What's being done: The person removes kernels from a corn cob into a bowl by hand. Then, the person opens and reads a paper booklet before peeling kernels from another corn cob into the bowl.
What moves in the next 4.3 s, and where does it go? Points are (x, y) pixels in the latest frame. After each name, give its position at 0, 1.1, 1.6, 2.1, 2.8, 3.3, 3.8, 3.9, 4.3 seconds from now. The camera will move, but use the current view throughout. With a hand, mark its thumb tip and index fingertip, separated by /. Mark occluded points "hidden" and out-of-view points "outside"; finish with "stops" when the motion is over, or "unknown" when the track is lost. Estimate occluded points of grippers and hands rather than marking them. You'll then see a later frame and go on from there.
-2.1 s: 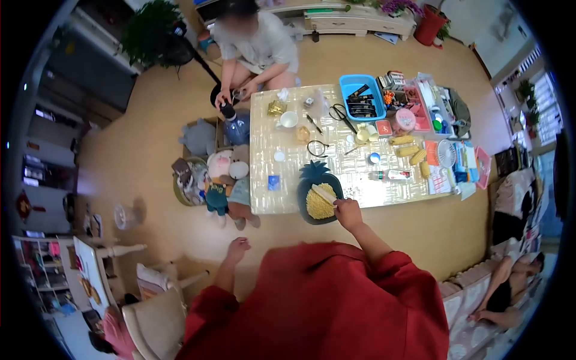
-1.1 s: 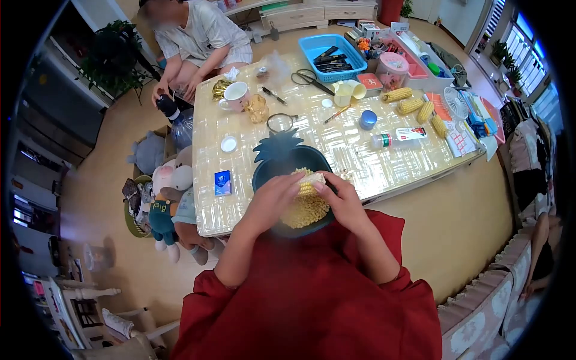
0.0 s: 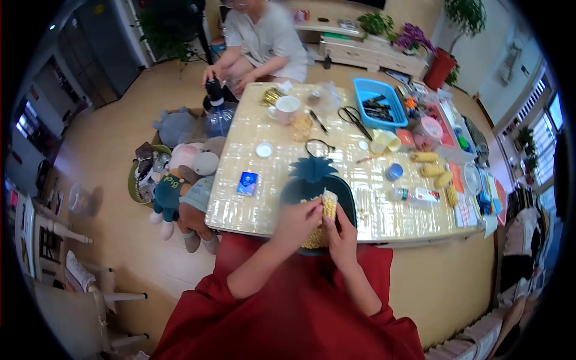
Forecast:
left hand: (321, 208)/(321, 198) (316, 211)/(316, 202) (317, 211)/(319, 208) (318, 212)/(320, 206) (321, 214)/(323, 205) (317, 212)/(320, 211) (314, 217)/(316, 212) (315, 214)/(319, 214) (312, 216)/(315, 216)

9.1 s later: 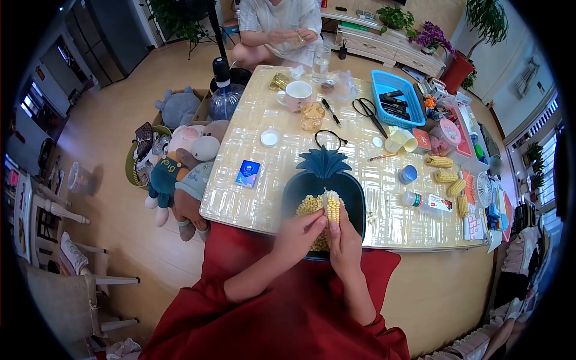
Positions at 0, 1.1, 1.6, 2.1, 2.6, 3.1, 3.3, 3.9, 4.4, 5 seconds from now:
left hand: (323, 219)/(322, 209) (320, 212)/(319, 194) (321, 217)/(322, 208) (319, 215)/(325, 205) stops

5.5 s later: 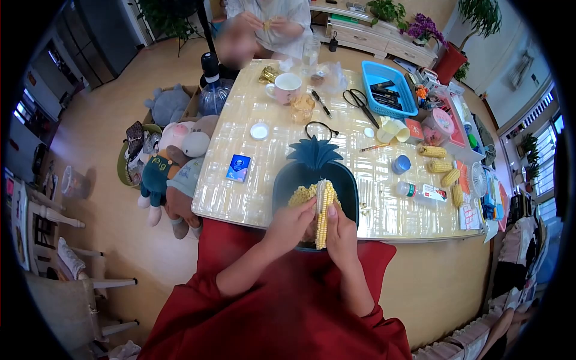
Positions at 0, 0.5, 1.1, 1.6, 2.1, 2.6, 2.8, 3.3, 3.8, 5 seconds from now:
partly shelled yellow corn cob: (324, 213) (323, 214) (324, 214) (323, 215) (323, 214) (324, 213) (324, 213) (324, 213) (322, 213) (330, 200)
left hand: (312, 211)/(315, 197) (316, 215)/(317, 198) (316, 215)/(317, 200) (316, 213)/(318, 200) (319, 214)/(319, 200) (315, 212)/(320, 195) (316, 213)/(319, 196) (319, 216)/(323, 197) (316, 214)/(319, 197) (324, 203)/(332, 189)
right hand: (332, 208)/(327, 199) (332, 210)/(327, 201) (333, 210)/(327, 201) (332, 210)/(325, 202) (332, 208)/(325, 205) (333, 206)/(324, 206) (333, 206)/(325, 205) (333, 207)/(326, 204) (329, 205)/(327, 199) (334, 192)/(330, 196)

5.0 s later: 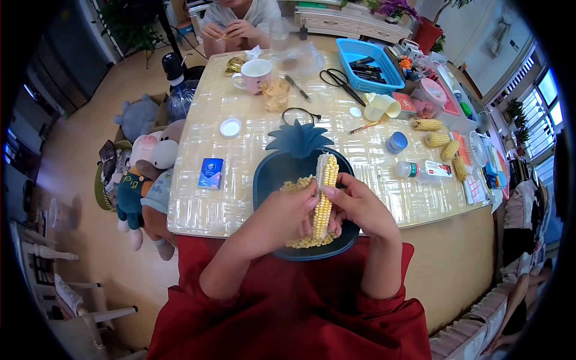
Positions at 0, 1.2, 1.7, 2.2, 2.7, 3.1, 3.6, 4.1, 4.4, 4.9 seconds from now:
partly shelled yellow corn cob: (324, 196) (317, 187) (314, 191) (322, 187) (321, 185) (321, 185) (323, 183) (320, 184) (324, 188) (332, 188)
left hand: (316, 201)/(324, 181) (307, 198)/(309, 196) (301, 199)/(303, 189) (307, 202)/(313, 201) (299, 193)/(308, 183) (309, 202)/(318, 186) (302, 196)/(311, 181) (308, 205)/(315, 192) (311, 205)/(317, 198) (316, 210)/(323, 194)
right hand: (328, 185)/(322, 190) (317, 183)/(323, 173) (312, 189)/(318, 180) (321, 186)/(328, 176) (326, 179)/(320, 173) (326, 179)/(321, 169) (327, 179)/(323, 170) (325, 179)/(320, 172) (328, 182)/(323, 175) (338, 182)/(331, 176)

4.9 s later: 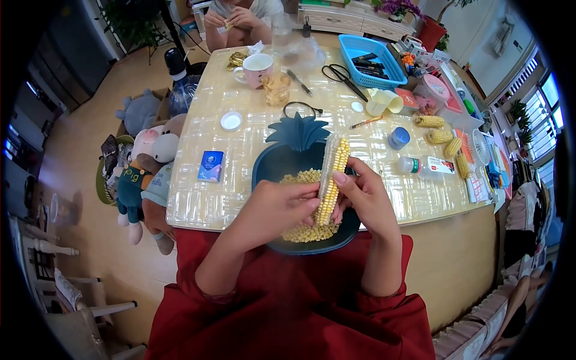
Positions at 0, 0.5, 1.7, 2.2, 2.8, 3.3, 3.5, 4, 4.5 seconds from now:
partly shelled yellow corn cob: (332, 180) (332, 180) (332, 182) (328, 181) (323, 181) (321, 183) (322, 181) (323, 187) (319, 189)
left hand: (315, 202)/(323, 186) (316, 201)/(325, 186) (313, 207)/(322, 186) (308, 209)/(319, 189) (300, 205)/(314, 186) (300, 210)/(313, 187) (295, 207)/(313, 183) (302, 181)/(304, 161) (291, 166)/(299, 152)
right hand: (338, 173)/(331, 167) (337, 174)/(330, 169) (339, 173)/(330, 169) (335, 175)/(328, 167) (329, 174)/(324, 169) (328, 176)/(322, 171) (329, 175)/(323, 169) (330, 181)/(320, 171) (318, 195)/(316, 168)

